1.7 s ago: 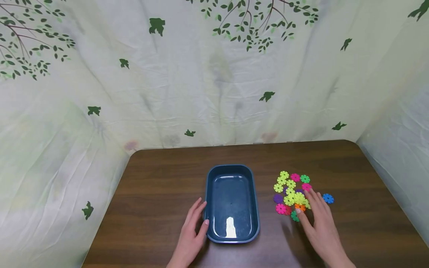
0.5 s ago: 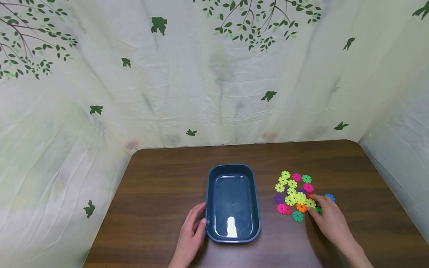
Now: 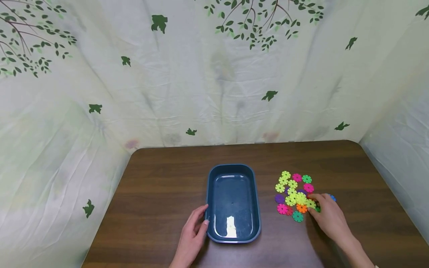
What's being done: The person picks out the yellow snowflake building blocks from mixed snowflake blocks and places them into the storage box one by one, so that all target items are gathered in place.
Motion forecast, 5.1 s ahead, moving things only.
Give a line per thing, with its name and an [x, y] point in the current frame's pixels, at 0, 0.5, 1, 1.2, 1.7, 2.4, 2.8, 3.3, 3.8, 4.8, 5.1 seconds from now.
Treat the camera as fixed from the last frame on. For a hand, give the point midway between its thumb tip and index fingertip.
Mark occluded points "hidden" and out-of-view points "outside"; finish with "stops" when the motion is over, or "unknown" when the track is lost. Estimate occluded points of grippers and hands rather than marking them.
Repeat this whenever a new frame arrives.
yellow snowflake block: [311, 203] [311, 203] [311, 203] [309, 202] [306, 198] [295, 197] [290, 196] [278, 197] [272, 197] [258, 202] [254, 203]
right hand: [301, 204] [301, 204] [302, 203] [302, 202] [300, 199] [290, 196] [285, 196] [275, 197] [269, 197] [253, 202] [249, 202]

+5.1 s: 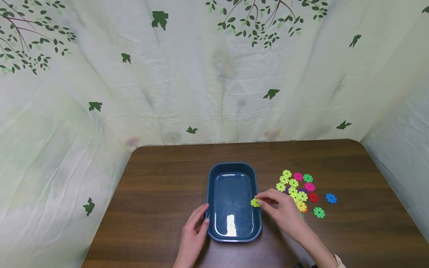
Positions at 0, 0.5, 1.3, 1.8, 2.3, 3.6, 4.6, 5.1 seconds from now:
yellow snowflake block: [255, 203] [248, 203] [240, 206] [236, 206] [231, 203] [222, 207] [220, 214] [220, 215]
right hand: [250, 201] [242, 200] [233, 204] [228, 204] [223, 200] [214, 204] [212, 210] [212, 211]

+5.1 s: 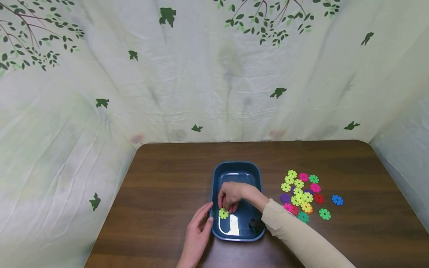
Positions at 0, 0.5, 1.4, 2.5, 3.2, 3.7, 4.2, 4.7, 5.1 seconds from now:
right hand: [216, 209] [217, 207] [213, 198] [225, 207] [240, 209] [255, 213] [267, 217] [282, 215] [296, 210]

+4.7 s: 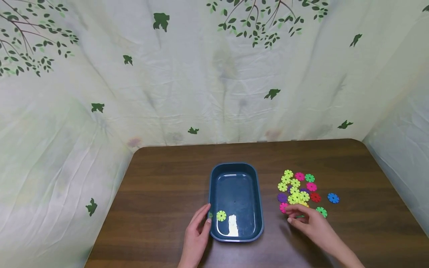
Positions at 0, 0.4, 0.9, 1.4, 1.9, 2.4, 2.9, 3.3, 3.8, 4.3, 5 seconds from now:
yellow snowflake block: [304, 196] [304, 196] [304, 196] [304, 196] [304, 196] [304, 197] [304, 198] [300, 197] [291, 196] [280, 192] [269, 190]
right hand: [279, 214] [293, 209] [299, 202] [297, 196] [296, 197] [296, 198] [298, 199] [295, 196] [286, 196] [276, 192] [266, 190]

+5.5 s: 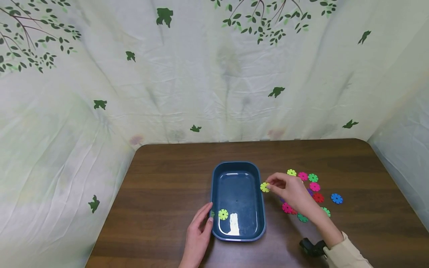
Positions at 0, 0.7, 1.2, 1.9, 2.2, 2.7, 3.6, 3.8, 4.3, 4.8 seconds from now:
yellow snowflake block: [265, 187] [251, 192] [245, 193] [235, 193] [229, 191] [223, 191] [224, 202] stops
right hand: [260, 187] [245, 192] [239, 191] [228, 189] [223, 187] [217, 187] [217, 198] [216, 199] [216, 199] [215, 194]

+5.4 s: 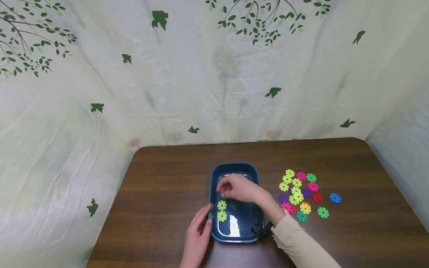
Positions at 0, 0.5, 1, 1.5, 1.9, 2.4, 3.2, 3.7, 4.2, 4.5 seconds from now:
right hand: [214, 193] [222, 201] [233, 202] [254, 198] [273, 201] [288, 198] [291, 197] stops

